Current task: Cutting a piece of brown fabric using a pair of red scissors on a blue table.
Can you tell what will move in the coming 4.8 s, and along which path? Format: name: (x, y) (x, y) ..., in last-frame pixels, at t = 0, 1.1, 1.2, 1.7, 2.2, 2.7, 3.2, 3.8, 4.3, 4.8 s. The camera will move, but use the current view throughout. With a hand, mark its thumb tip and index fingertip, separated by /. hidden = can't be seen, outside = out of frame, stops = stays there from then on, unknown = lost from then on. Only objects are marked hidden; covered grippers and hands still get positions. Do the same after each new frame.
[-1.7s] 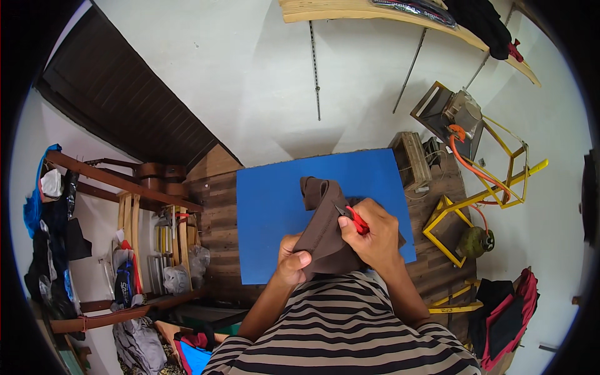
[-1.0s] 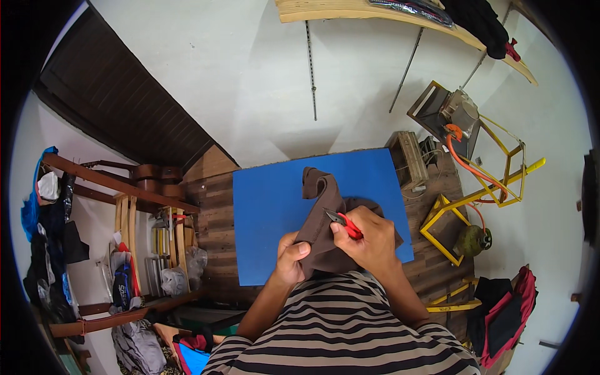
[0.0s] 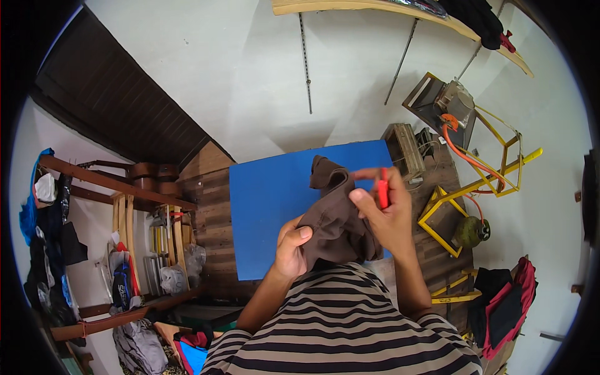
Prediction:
brown fabric garment: (336, 221) (327, 229) (321, 227) (320, 227) (319, 227) (321, 228) (319, 223) (317, 215) (321, 211) (342, 228)
red thread snips scissors: (382, 190) (360, 179) (351, 195) (343, 201) (340, 205) (341, 208) (342, 205) (338, 208) (336, 216) (380, 194)
left hand: (304, 228)/(331, 207) (292, 236)/(311, 211) (285, 233)/(307, 205) unknown
right hand: (356, 191)/(369, 186) (348, 179)/(361, 178) (339, 203)/(354, 196) (333, 205)/(347, 202) (329, 210)/(345, 207) (328, 212)/(343, 208) (328, 209)/(342, 206) (325, 211)/(340, 211) (325, 217)/(338, 217) (357, 192)/(366, 190)

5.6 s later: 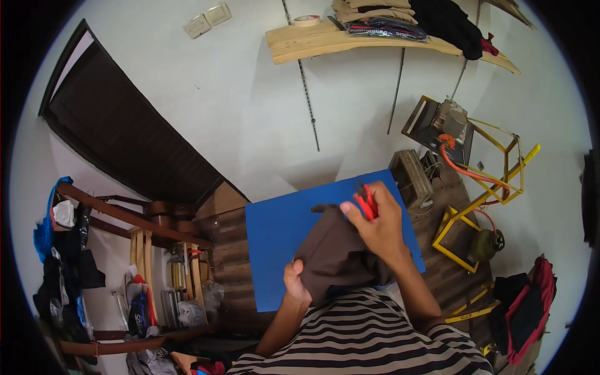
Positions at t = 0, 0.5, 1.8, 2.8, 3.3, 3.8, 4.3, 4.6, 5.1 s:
brown fabric garment: (336, 255) (333, 251) (339, 248) (341, 254) (329, 254) (325, 252) (331, 238) (341, 252) (345, 249)
red thread snips scissors: (365, 202) (353, 227) (373, 217) (366, 199) (348, 232) (339, 237) (338, 250) (370, 213) (383, 205)
left hand: (297, 264)/(322, 238) (302, 260)/(325, 233) (310, 256)/(330, 230) (305, 266)/(327, 241) (304, 260)/(324, 235) (305, 260)/(324, 235) (305, 259)/(322, 234) (309, 263)/(327, 238) (320, 263)/(327, 252)
right hand: (350, 202)/(363, 196) (345, 232)/(355, 225) (350, 229)/(358, 220) (351, 203)/(365, 198) (339, 238)/(352, 232) (332, 241)/(347, 240) (328, 254)/(343, 249) (352, 216)/(366, 213) (362, 214)/(375, 210)

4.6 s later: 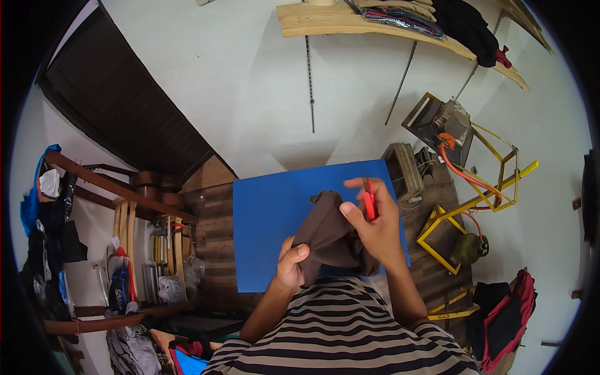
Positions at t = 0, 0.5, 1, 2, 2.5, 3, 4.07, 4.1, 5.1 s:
brown fabric garment: (332, 238) (337, 235) (329, 236) (319, 241) (317, 239) (326, 223) (336, 237) (338, 237) (319, 241)
red thread snips scissors: (368, 201) (381, 194) (362, 189) (340, 221) (332, 229) (324, 241) (374, 192) (375, 190) (343, 220)
left hand: (298, 247)/(318, 222) (309, 248)/(317, 237) (288, 259)/(312, 244) (289, 253)/(312, 233) (290, 253)/(313, 236) (286, 251)/(309, 226) (303, 258)/(314, 241) (306, 261)/(316, 246) (291, 254)/(315, 239)
right hand: (350, 202)/(363, 201) (359, 201)/(373, 199) (348, 190)/(359, 189) (330, 224)/(343, 221) (323, 233)/(337, 230) (317, 244)/(330, 243) (355, 195)/(363, 194) (357, 193)/(364, 192) (338, 226)/(346, 218)

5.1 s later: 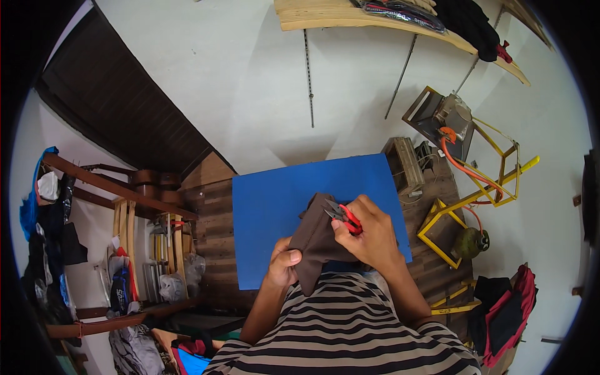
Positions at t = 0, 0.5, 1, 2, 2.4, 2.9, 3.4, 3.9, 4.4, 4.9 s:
brown fabric garment: (322, 238) (319, 238) (319, 234) (331, 239) (344, 230) (322, 231) (321, 231) (328, 218) (332, 217) (328, 222)
red thread snips scissors: (345, 217) (343, 219) (333, 231) (370, 204) (386, 191) (349, 211) (342, 223) (337, 232) (332, 241) (349, 227)
left hand: (293, 252)/(317, 236) (294, 253)/(317, 235) (297, 253)/(318, 235) (297, 258)/(321, 237) (297, 269)/(319, 248) (292, 244)/(313, 217) (297, 251)/(317, 220) (299, 250)/(320, 221) (298, 241)/(321, 217) (300, 208)/(301, 219)
right hand: (340, 223)/(349, 215) (337, 223)/(346, 218) (326, 236)/(339, 231) (351, 211)/(363, 210) (367, 192)/(376, 194) (340, 215)/(347, 211) (332, 228)/(343, 224) (325, 238)/(337, 234) (320, 248)/(330, 244) (336, 236)/(346, 228)

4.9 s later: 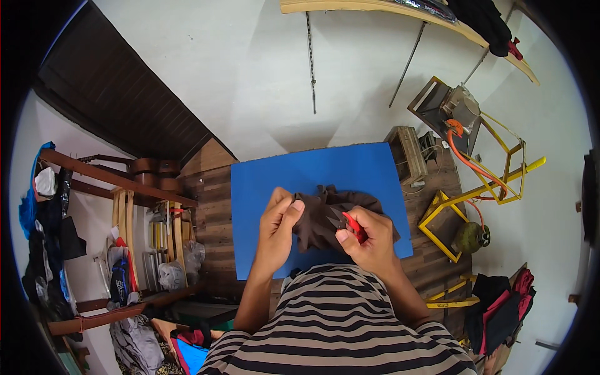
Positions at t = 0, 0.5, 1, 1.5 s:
red thread snips scissors: (350, 224) (335, 229) (331, 243) (329, 254)
left hand: (298, 202)/(299, 214) (300, 202)/(315, 207) (308, 201)/(321, 209) (309, 200)/(324, 209)
right hand: (336, 233)/(346, 225) (325, 235)/(336, 228) (322, 248)/(336, 240) (320, 262)/(332, 251)

